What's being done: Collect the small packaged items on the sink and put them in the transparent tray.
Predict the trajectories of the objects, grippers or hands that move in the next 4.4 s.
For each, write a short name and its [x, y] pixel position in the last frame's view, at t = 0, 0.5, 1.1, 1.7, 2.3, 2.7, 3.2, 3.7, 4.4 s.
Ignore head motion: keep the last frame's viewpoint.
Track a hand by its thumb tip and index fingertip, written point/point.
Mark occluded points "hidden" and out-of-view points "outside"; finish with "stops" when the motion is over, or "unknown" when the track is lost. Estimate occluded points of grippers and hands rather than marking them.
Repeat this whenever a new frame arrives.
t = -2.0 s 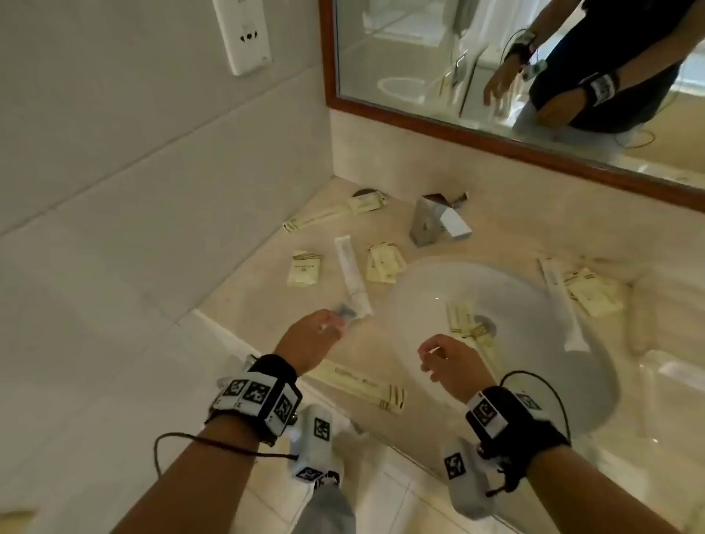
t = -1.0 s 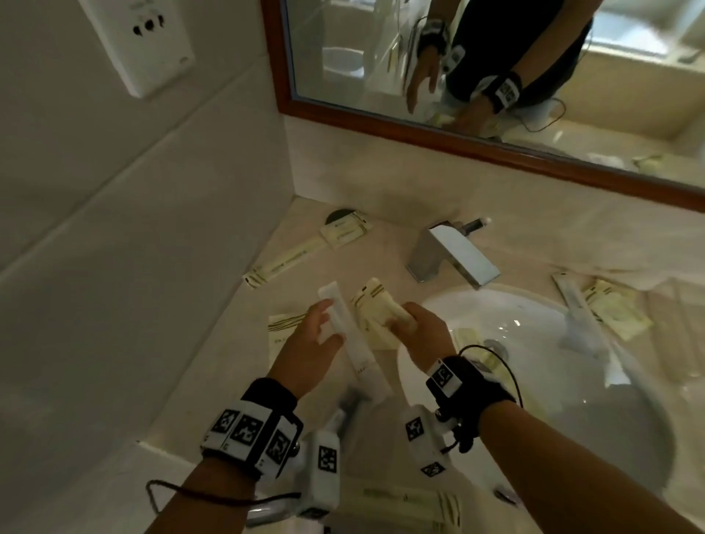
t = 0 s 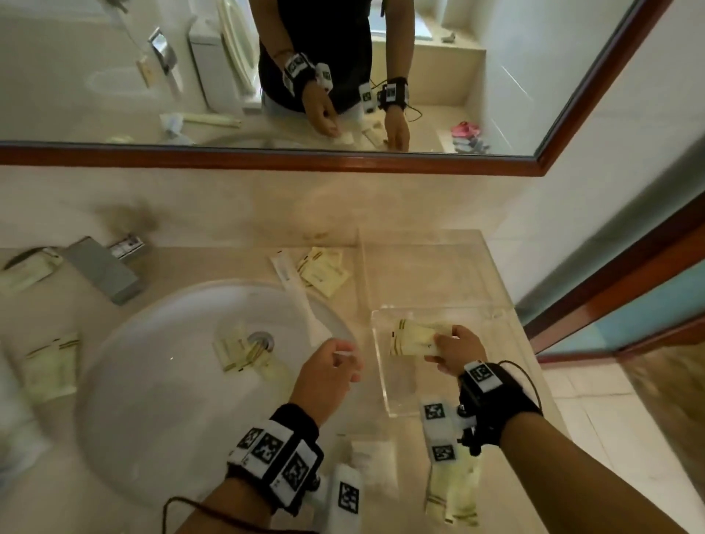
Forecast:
pale yellow striped sachet: [420, 338] [407, 338] [389, 342] [389, 342] [389, 342] [389, 342] hidden hidden hidden
pale yellow striped sachet: [51, 369] [51, 369] [51, 369] [51, 369] [23, 376] [145, 339] [417, 344] [411, 336] [395, 341]
left hand: [356, 353]/[361, 350] [338, 363]/[343, 359] [298, 370]/[305, 364] [1, 414]/[7, 411] outside [107, 343]/[74, 362] [385, 355]/[385, 347] [404, 343]/[393, 328] [196, 359]/[201, 355]
right hand: [437, 336]/[434, 333] [413, 340]/[425, 334] [391, 336]/[405, 327] [72, 388]/[68, 390] [41, 378]/[46, 376] [156, 361]/[171, 329] [439, 357]/[442, 350] [428, 345]/[444, 346] [215, 339]/[214, 345]

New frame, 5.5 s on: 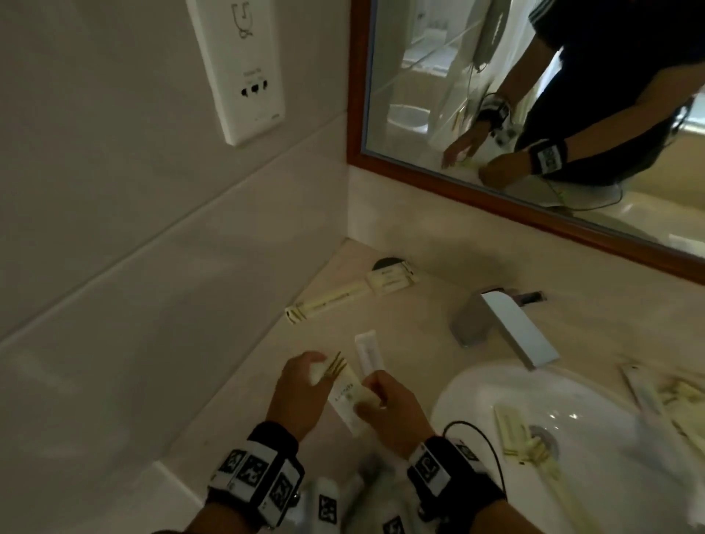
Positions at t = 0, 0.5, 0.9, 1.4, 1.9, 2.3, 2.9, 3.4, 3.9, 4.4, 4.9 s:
pale yellow striped sachet: [346, 391] outside outside outside hidden hidden hidden outside stops
pale yellow striped sachet: [687, 414] [687, 414] [687, 414] [687, 414] [687, 414] [687, 414] outside outside outside outside outside
left hand: [331, 372]/[323, 350] outside outside outside outside [704, 426]/[696, 405] outside outside outside outside outside
right hand: [357, 405]/[365, 401] outside outside outside outside outside outside outside outside outside outside

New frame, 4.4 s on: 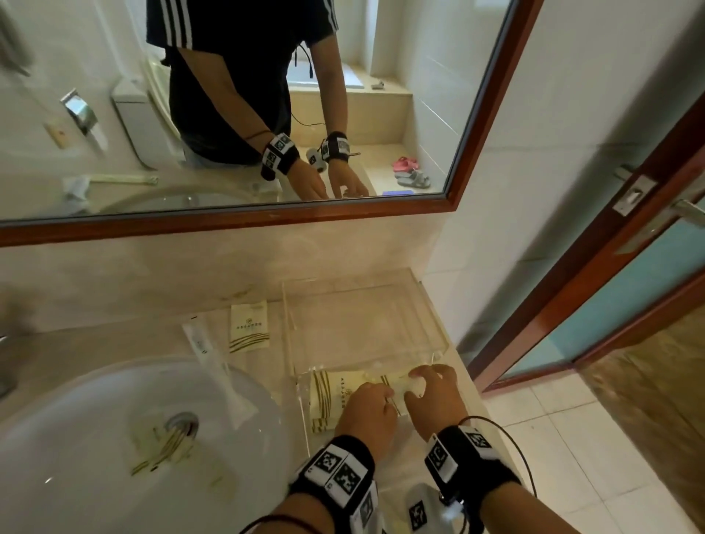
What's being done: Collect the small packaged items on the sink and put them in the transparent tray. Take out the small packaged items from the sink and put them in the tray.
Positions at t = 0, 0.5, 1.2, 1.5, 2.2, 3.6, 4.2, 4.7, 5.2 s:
pale yellow striped sachet: [249, 326] [249, 326] [236, 316] [265, 368] [419, 390] [420, 382] stops
small pale yellow packet: [148, 447] [148, 447] [148, 447] [148, 447] [148, 447] [148, 447] [128, 455] [78, 454] [331, 394]
left hand: [385, 397]/[392, 385] [244, 349]/[253, 343] [186, 360]/[187, 336] [225, 362]/[237, 340] [401, 401]/[405, 395] [84, 496]/[86, 489] [108, 472]/[92, 458] [47, 452]/[28, 476] [306, 418]/[295, 432]
right hand: [410, 395]/[409, 378] [251, 336]/[252, 332] [230, 330]/[248, 326] [274, 386]/[261, 359] [441, 396]/[442, 388] [135, 452]/[146, 434] [130, 460]/[155, 438] [101, 447]/[100, 438] [342, 418]/[345, 409]

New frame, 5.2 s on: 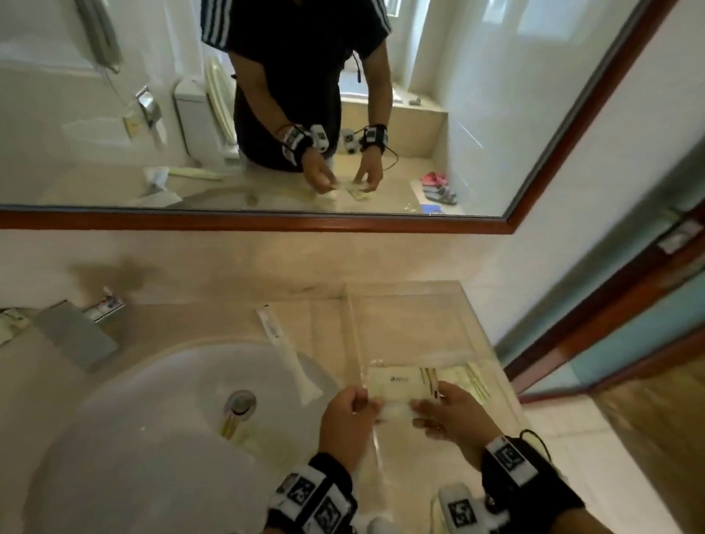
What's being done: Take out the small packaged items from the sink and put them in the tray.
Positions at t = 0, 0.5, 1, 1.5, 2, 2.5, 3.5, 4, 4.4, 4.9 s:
small pale yellow packet: [402, 383] [464, 381] [456, 377] [458, 383] [458, 383] [458, 383] hidden hidden hidden hidden
bulging pale yellow packet: hidden hidden outside outside outside [476, 507] [460, 383] stops
left hand: [381, 400]/[375, 411] [446, 392]/[449, 388] [433, 389]/[440, 388] [392, 407]/[403, 408] outside [453, 520]/[445, 494] [446, 399]/[437, 374] [279, 438]/[281, 420] outside/[37, 530] outside
right hand: [413, 404]/[413, 397] [474, 398]/[475, 403] [454, 383]/[481, 377] [443, 400]/[440, 398] outside/[459, 506] [473, 500]/[472, 492] [470, 395]/[491, 386] [302, 428]/[300, 431] [125, 485]/[112, 496] outside

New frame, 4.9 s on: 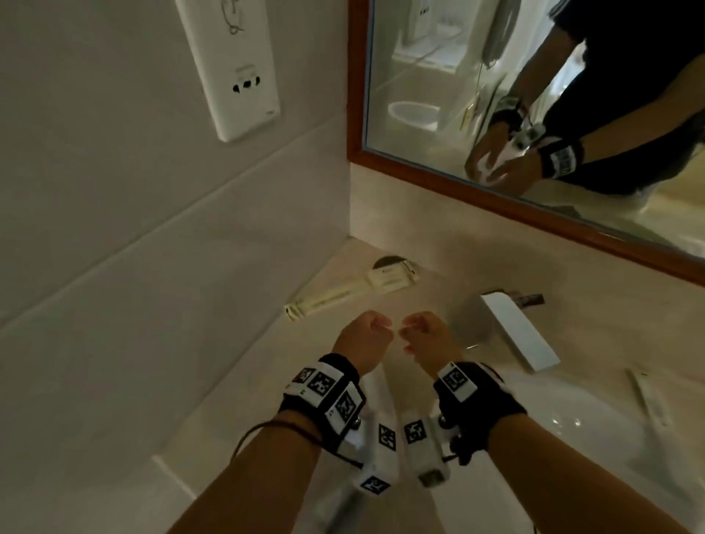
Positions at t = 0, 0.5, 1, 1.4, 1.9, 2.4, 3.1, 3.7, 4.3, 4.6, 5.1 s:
rectangular pale yellow packet: [392, 276] [393, 278] [397, 283] [599, 449] outside outside outside stops
left hand: [389, 328]/[391, 325] [372, 302]/[373, 288] [386, 292]/[365, 265] [577, 454]/[571, 431] outside outside outside outside outside outside outside
right hand: [403, 332]/[402, 326] [400, 278]/[423, 279] [408, 290]/[411, 290] [639, 474]/[625, 472] outside outside outside [385, 529]/[386, 498] outside outside outside

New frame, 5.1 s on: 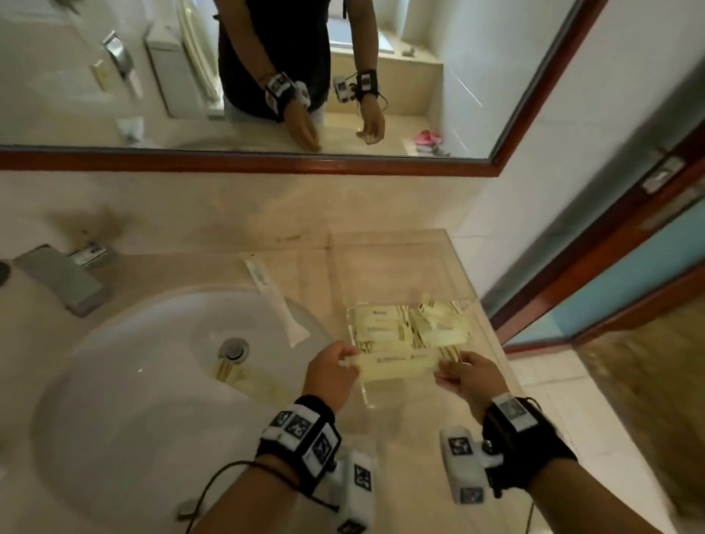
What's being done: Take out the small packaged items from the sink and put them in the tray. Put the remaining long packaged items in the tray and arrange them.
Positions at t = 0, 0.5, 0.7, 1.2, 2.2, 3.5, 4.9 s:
long wide yellow packet: [403, 361] [411, 361] [409, 363] [418, 362] [418, 362] hidden hidden
long narrow yellow packet: [256, 382] [256, 382] [256, 382] [256, 382] [265, 376] [423, 357] hidden
left hand: [356, 367]/[360, 356] [379, 362]/[385, 351] [372, 360]/[383, 355] [218, 385]/[221, 378] [234, 377]/[237, 365] [387, 365]/[403, 351] outside
right hand: [441, 366]/[441, 362] [438, 356]/[458, 356] [438, 351]/[470, 344] [258, 381]/[254, 380] [282, 380]/[286, 370] [456, 358]/[463, 350] outside

